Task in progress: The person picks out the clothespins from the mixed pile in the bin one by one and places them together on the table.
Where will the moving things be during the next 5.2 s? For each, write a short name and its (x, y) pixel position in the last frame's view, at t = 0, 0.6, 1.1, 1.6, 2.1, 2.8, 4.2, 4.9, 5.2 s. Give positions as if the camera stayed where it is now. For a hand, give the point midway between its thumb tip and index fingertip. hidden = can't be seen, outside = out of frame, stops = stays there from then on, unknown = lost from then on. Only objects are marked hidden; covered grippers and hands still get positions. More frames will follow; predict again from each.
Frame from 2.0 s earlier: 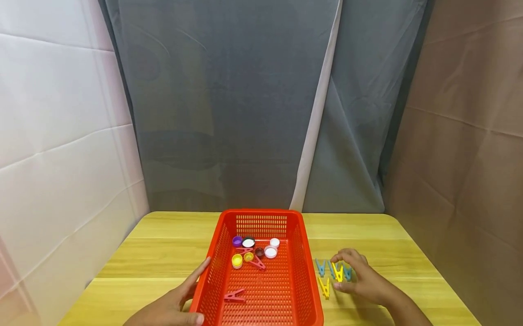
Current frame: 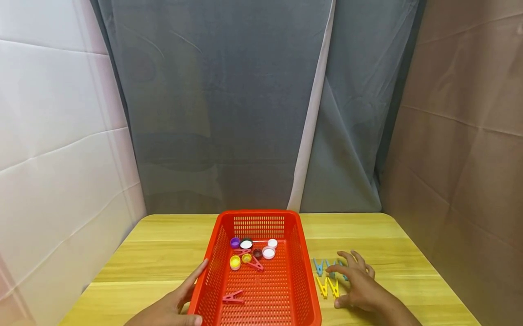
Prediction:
blue clothespin: (357, 272) (357, 272) (357, 272) (358, 272) (358, 272) (354, 282) (348, 289) stops
right hand: (316, 287) (334, 272) (343, 269) (344, 271) (345, 269) (340, 277) (336, 287) (340, 281) (339, 275)

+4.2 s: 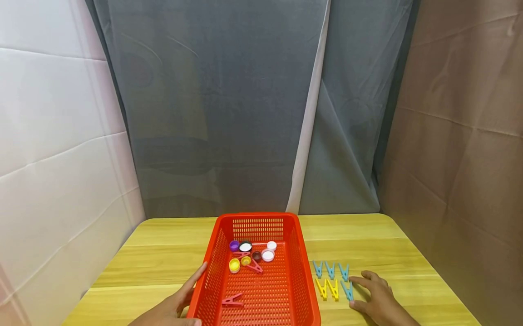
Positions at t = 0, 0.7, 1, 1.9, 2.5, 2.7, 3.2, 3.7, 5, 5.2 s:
pink clothespin: (233, 301) (233, 301) (233, 301) (233, 301) (233, 301) (233, 301) (233, 301) (233, 300) (248, 293) (250, 286)
right hand: (335, 288) (340, 283) (338, 276) (271, 256) (241, 284) (238, 292) (230, 300) (229, 306) (233, 296) (235, 290)

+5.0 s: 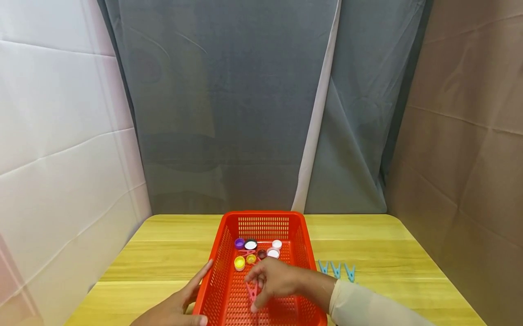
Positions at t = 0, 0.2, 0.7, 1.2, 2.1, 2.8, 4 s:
pink clothespin: (253, 292) (255, 285) (267, 271) (290, 257) (334, 267) (333, 298) (333, 312)
right hand: (238, 294) (240, 289) (248, 272) (271, 257) (313, 264) (316, 300) (311, 311)

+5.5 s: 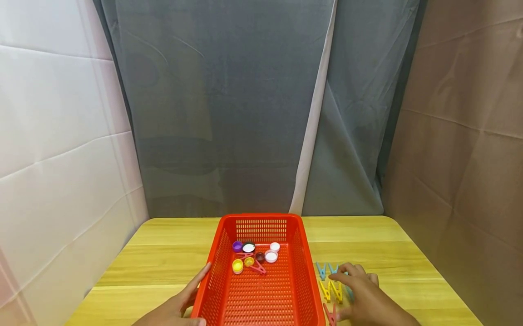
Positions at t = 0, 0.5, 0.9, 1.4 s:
right hand: (317, 297) (312, 270) (299, 245) (263, 245)

